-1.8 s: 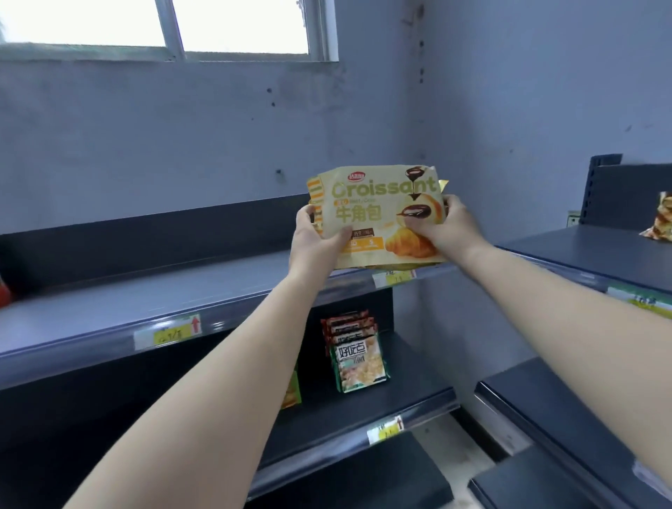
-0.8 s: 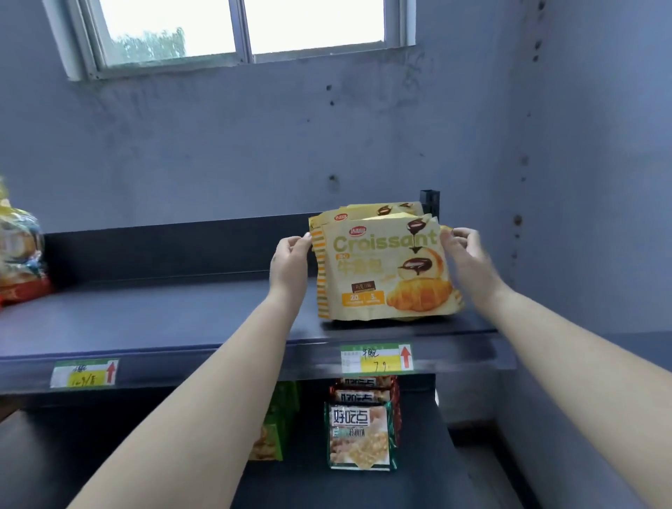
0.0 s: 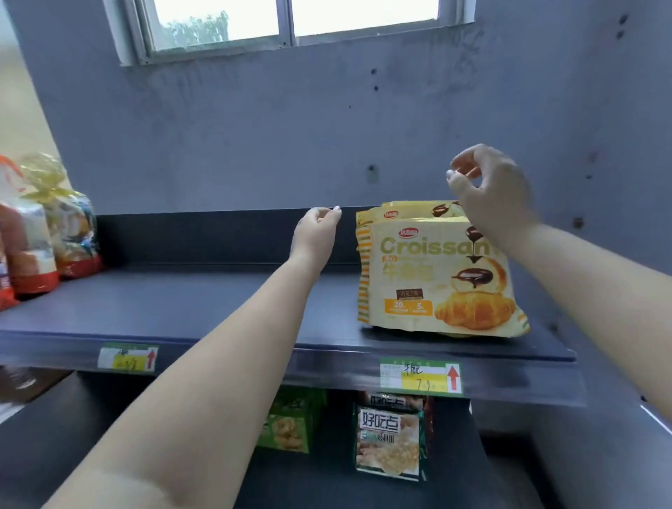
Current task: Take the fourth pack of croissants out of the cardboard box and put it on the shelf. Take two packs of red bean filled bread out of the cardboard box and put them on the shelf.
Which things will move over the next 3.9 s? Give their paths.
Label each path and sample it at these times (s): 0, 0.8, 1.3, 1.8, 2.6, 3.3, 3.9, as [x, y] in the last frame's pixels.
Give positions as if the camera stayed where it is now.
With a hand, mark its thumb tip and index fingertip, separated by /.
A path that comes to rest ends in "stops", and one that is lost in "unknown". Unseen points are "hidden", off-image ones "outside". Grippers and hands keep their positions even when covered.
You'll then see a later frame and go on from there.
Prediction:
left hand: [336, 206]/[337, 213] outside unknown
right hand: [453, 167]/[452, 168] outside outside outside outside outside outside

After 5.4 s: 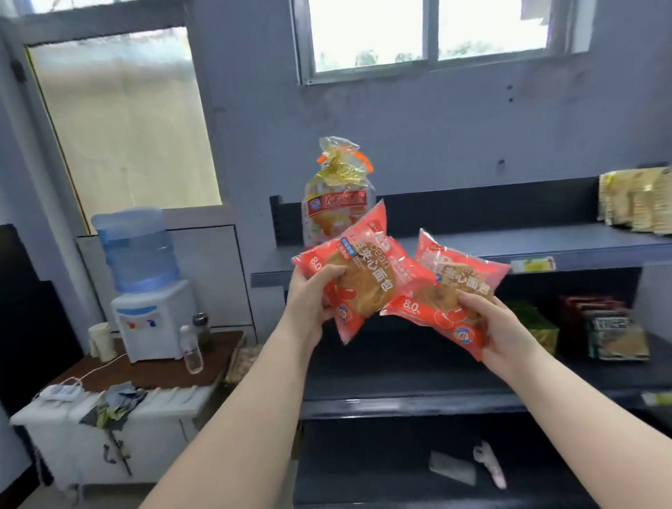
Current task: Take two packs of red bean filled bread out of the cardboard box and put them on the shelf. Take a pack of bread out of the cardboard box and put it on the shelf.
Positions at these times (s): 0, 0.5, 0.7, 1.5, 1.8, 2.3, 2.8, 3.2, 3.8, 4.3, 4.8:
red bean bread pack: [362, 272] [513, 219] [500, 202] [479, 202] [468, 210] [486, 197] stops
red bean bread pack: [452, 293] [614, 233] [617, 211] [513, 190] [502, 203] [496, 220] [510, 217] stops
left hand: [349, 267]/[333, 254] [504, 209]/[489, 210] [497, 192]/[472, 200] [481, 212]/[474, 203] [471, 214]/[471, 214] [467, 193]/[481, 211] [435, 213]/[428, 213] [316, 338]/[298, 335] outside outside outside
right hand: [453, 294]/[448, 285] [624, 228]/[605, 229] [632, 206]/[618, 208] [517, 188]/[508, 189] [506, 204]/[498, 202] [499, 210]/[497, 210] [454, 217]/[455, 212] [336, 331]/[327, 319] outside outside outside

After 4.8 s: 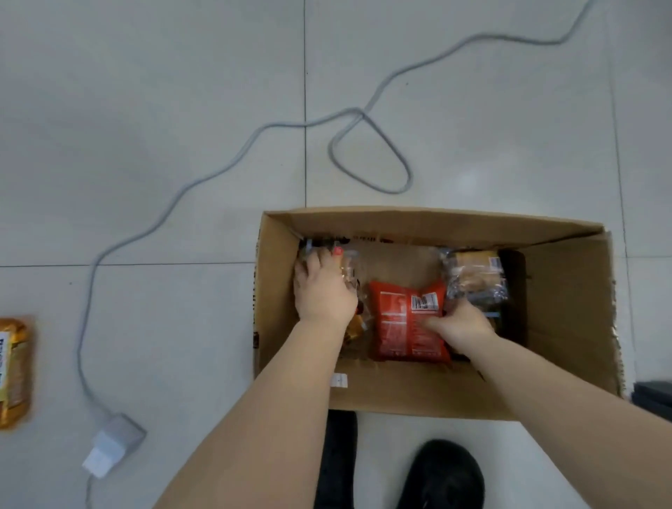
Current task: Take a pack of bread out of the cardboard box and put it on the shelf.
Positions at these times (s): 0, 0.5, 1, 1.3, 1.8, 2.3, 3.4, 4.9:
red bean bread pack: [408, 321] [411, 318] [641, 244] hidden hidden hidden hidden hidden
clear buffalo milk toast pack: [334, 268] [373, 283] [432, 186] hidden hidden hidden hidden hidden
left hand: [346, 276]/[323, 244] [377, 287]/[351, 255] [426, 167]/[360, 99] unknown
right hand: [412, 319]/[432, 308] [382, 318]/[417, 297] [632, 274]/[635, 223] unknown

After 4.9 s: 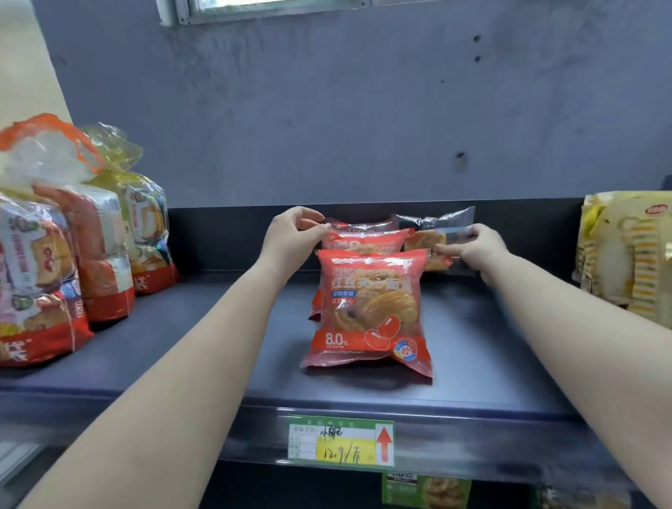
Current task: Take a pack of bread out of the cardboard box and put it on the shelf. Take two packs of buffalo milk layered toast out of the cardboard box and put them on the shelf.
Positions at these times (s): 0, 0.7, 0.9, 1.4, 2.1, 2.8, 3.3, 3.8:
clear buffalo milk toast pack: [434, 241] [471, 246] hidden hidden hidden hidden hidden hidden
left hand: [329, 222]/[325, 219] [197, 266]/[199, 264] outside unknown
right hand: [432, 250]/[451, 238] [279, 216]/[281, 208] [108, 380]/[114, 362] unknown

